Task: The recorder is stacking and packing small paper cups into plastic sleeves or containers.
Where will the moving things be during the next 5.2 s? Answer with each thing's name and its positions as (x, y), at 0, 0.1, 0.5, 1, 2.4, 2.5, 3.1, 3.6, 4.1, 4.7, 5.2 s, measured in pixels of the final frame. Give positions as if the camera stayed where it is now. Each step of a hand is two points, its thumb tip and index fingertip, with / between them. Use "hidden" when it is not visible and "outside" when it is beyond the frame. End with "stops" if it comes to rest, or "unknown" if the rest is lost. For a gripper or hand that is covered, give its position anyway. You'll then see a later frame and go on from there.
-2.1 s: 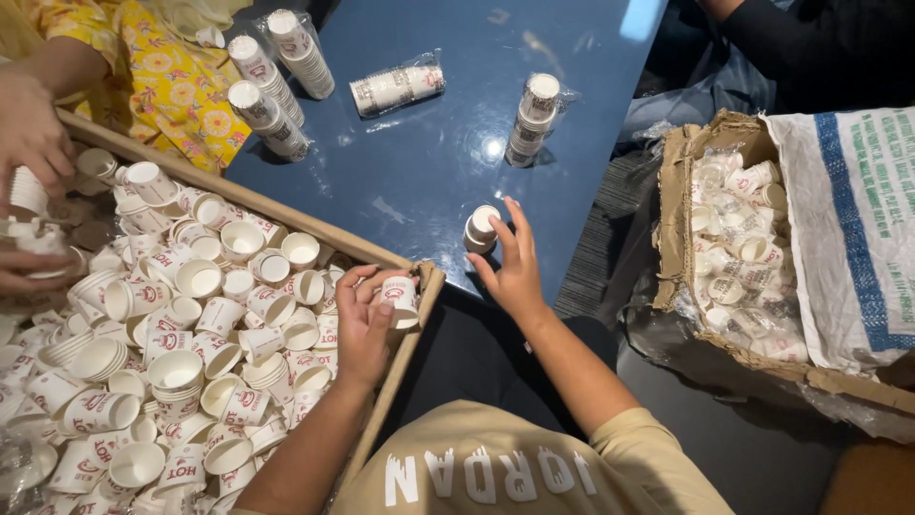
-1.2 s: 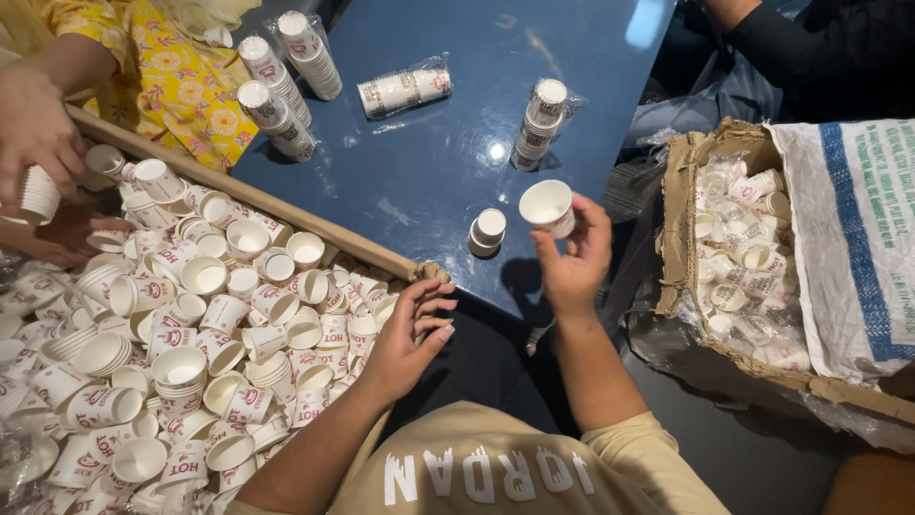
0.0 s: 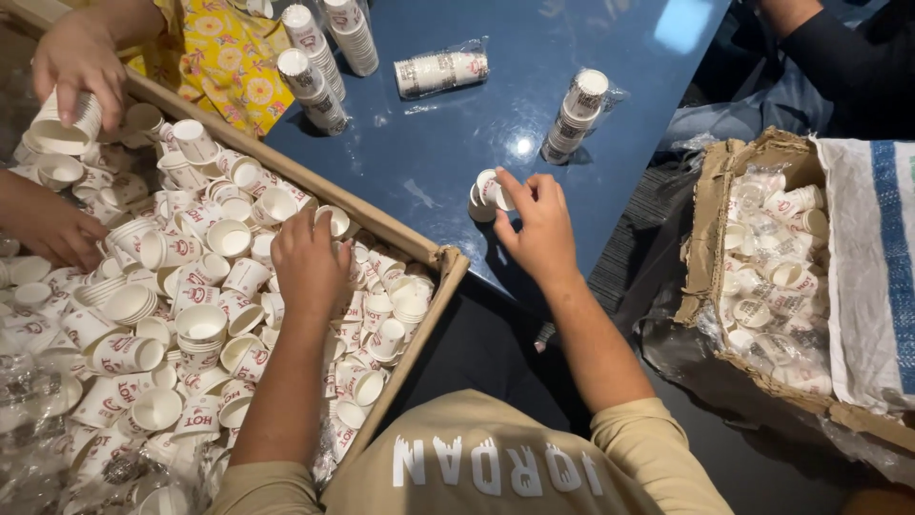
stack of white paper cups: (482, 202) (482, 202) (473, 158) (448, 162) (508, 242) (510, 241) (520, 237) (510, 229) (510, 231) (516, 227) (517, 227)
white paper cup with red print: (496, 189) (483, 176) (467, 176) (459, 153) hidden hidden hidden hidden hidden hidden hidden
white paper cup with red print: (332, 222) (332, 222) (335, 223) (331, 225) (524, 219) (535, 233) (524, 227) (514, 220) (512, 223) hidden hidden
white paper cup with red print: hidden hidden hidden hidden hidden hidden hidden hidden (352, 273) (514, 186) (498, 185)
left hand: (347, 244)/(325, 212) (347, 247)/(331, 222) (348, 240)/(325, 222) (344, 241)/(324, 229) (509, 212)/(510, 223) (520, 224)/(519, 234) (521, 244)/(504, 194) (385, 331)/(379, 291) (354, 275)/(351, 270) (526, 195)/(502, 168) (522, 192)/(499, 153)
right hand: (501, 213)/(504, 171) (494, 207)/(491, 167) (463, 195)/(472, 155) (462, 136)/(467, 130) (551, 229)/(563, 185) (528, 256)/(548, 206) (508, 241)/(530, 215) (496, 245)/(521, 211) stops

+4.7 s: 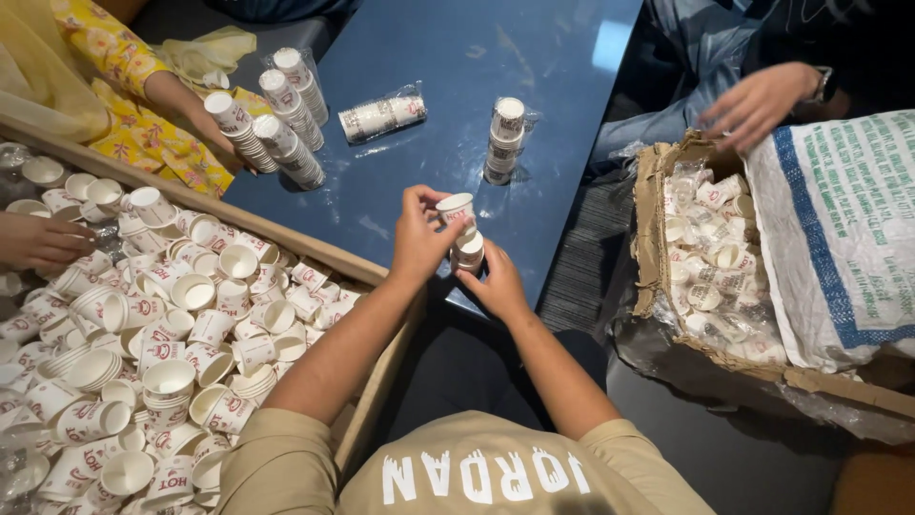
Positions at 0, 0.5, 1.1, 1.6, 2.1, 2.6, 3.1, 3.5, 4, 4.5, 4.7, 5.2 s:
white paper cup with red print: (456, 213) (438, 214) (450, 216) (470, 242) (468, 246) (466, 246) (465, 246) hidden hidden hidden hidden hidden
white paper cup with red print: hidden hidden hidden hidden (354, 374) (358, 383) (339, 228) (469, 248) (463, 250) stops
left hand: (469, 220)/(442, 199) (462, 218)/(433, 185) (448, 233)/(443, 200) (480, 253)/(482, 221) (326, 271)/(313, 267) (345, 402)/(368, 366) (361, 250)/(336, 200) (476, 268)/(490, 217) (317, 373)/(311, 331) (330, 378)/(336, 360) (325, 387)/(336, 354) (307, 333)/(315, 287)
right hand: (459, 274)/(474, 235) (458, 274)/(473, 235) (460, 272)/(478, 237) (457, 272)/(493, 224) (456, 273)/(477, 233) (455, 274)/(473, 234) (454, 275)/(473, 234) (457, 276)/(469, 250) (452, 280)/(467, 241) stops

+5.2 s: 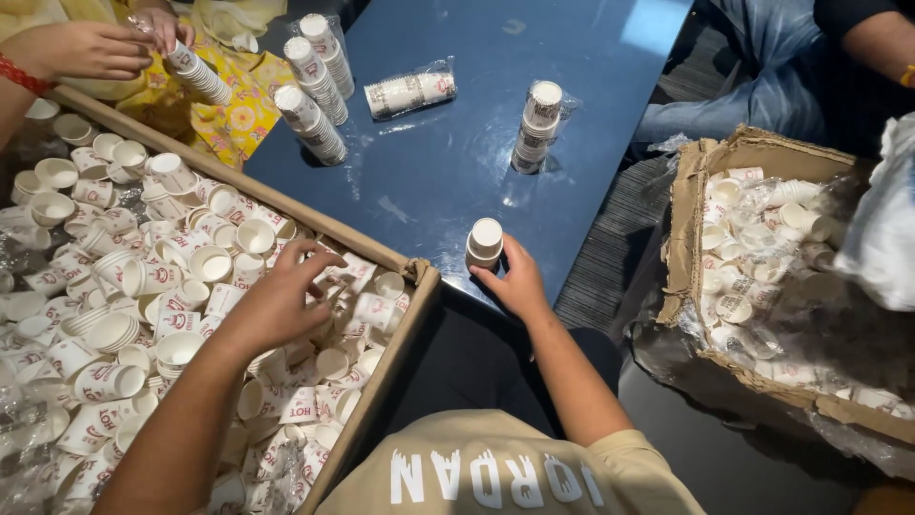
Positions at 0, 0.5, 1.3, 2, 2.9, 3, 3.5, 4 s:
white paper cup with red print: (376, 310) (390, 317) (383, 287) hidden (483, 233) (484, 232) (489, 232) hidden
white paper cup with red print: hidden hidden hidden hidden hidden (345, 360) (450, 215) (496, 227)
left hand: (326, 312)/(336, 266) (386, 350)/(384, 325) (397, 309)/(381, 262) (513, 258)/(515, 222) (351, 363)/(358, 342) (339, 350)/(354, 334) (449, 226)/(449, 188) (504, 256)/(520, 224)

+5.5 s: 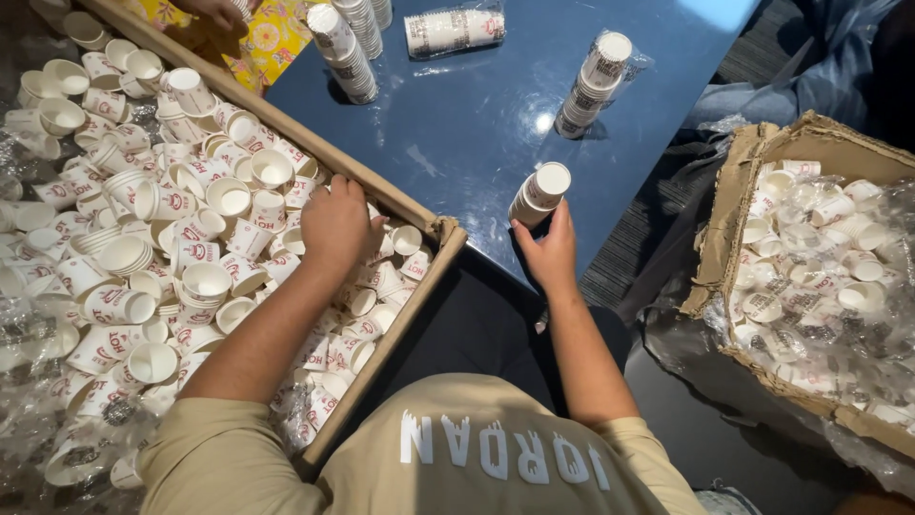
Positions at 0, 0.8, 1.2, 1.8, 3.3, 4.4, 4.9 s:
stack of white paper cups: (538, 196) (539, 197) (540, 201) (602, 208) (632, 202) stops
clear plastic sleeve: hidden hidden hidden hidden (717, 162) (498, 210) (536, 196)
white paper cup with red print: hidden (337, 187) (550, 173) (570, 196) hidden hidden hidden
left hand: (384, 219)/(349, 197) (354, 211)/(338, 184) (531, 154)/(545, 151) (583, 215)/(606, 165) (646, 236)/(669, 222) (570, 204)/(585, 182) (551, 163)/(566, 162)
right hand: (514, 223)/(544, 191) (516, 222)/(546, 191) (515, 224)/(547, 193) (604, 249)/(648, 205) (723, 244)/(771, 219) (616, 206)/(602, 187) (596, 189)/(588, 189)

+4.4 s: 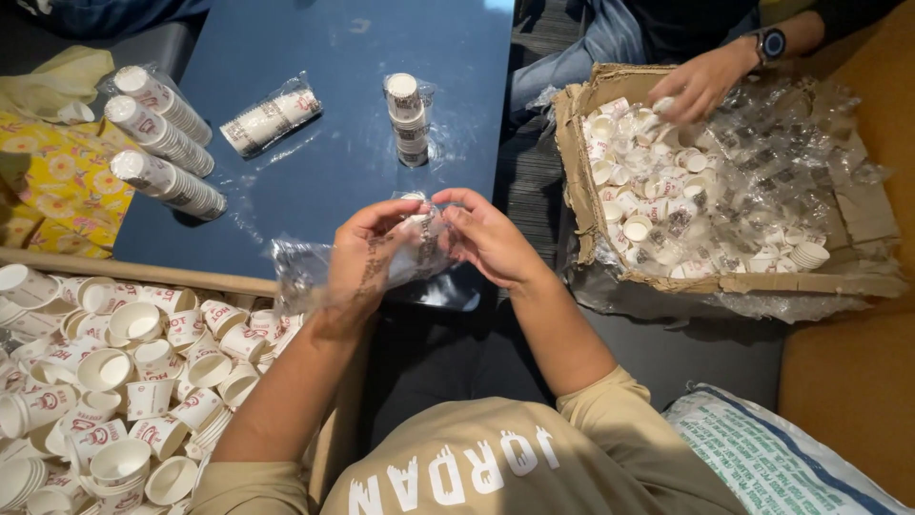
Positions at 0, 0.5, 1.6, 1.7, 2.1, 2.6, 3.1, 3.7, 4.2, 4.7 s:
stack of white paper cups: (415, 217) (415, 217) (415, 217) (415, 217) (403, 247) (395, 234) (393, 211) (412, 218) (411, 250) (398, 297)
clear plastic sleeve: (357, 260) (398, 228) (419, 226) (420, 231) (422, 236) (424, 228) (413, 209) (435, 215) (444, 242) (420, 290)
left hand: (413, 227)/(417, 202) (391, 197)/(406, 189) (391, 250)/(392, 246) (392, 256)/(393, 252) (396, 230)/(393, 204) (437, 249)/(414, 180) (443, 250)/(428, 208) (386, 184)/(369, 179) (461, 292)/(437, 246) (417, 239)/(409, 245)
right hand: (457, 209)/(442, 198) (446, 198)/(441, 201) (446, 223)/(442, 213) (457, 216)/(451, 198) (406, 276)/(419, 232) (426, 272)/(442, 198) (420, 269)/(433, 209) (459, 206)/(462, 197) (476, 194)/(489, 191) (417, 234)/(422, 218)

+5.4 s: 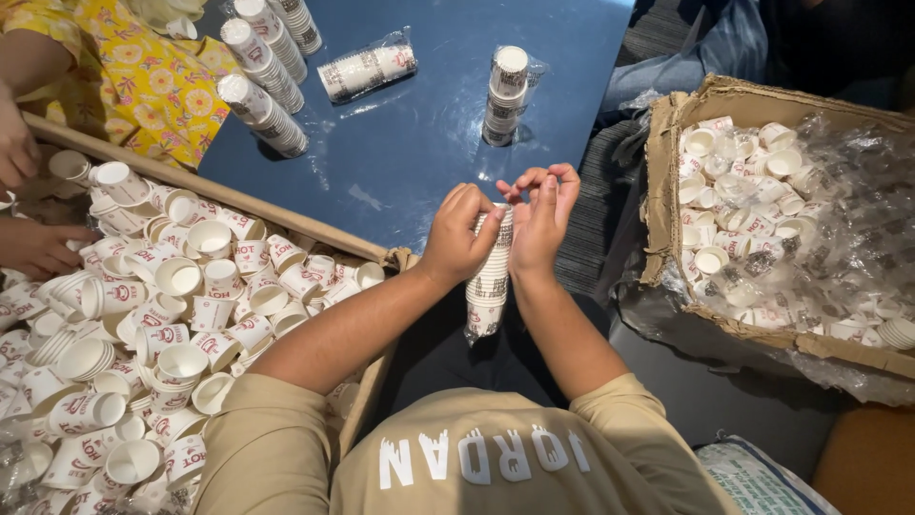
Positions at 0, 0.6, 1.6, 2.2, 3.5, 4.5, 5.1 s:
stack of white paper cups: (489, 272) (476, 242) (550, 120) (530, 107) stops
clear plastic sleeve: (489, 272) (476, 245) (550, 120) (530, 107) stops
white paper cup with red print: hidden hidden hidden hidden hidden (285, 311) (454, 204)
left hand: (501, 210)/(490, 213) (447, 161)/(465, 184) (460, 167)/(464, 180) (452, 177)/(444, 166) (287, 366)/(287, 354) (282, 321)/(295, 310) (292, 331)/(259, 303)
right hand: (548, 181)/(547, 169) (492, 217)/(499, 186) (526, 151)/(560, 132) (542, 159)/(581, 125) (311, 342)/(282, 308) (283, 354)/(246, 309) (438, 214)/(448, 172)

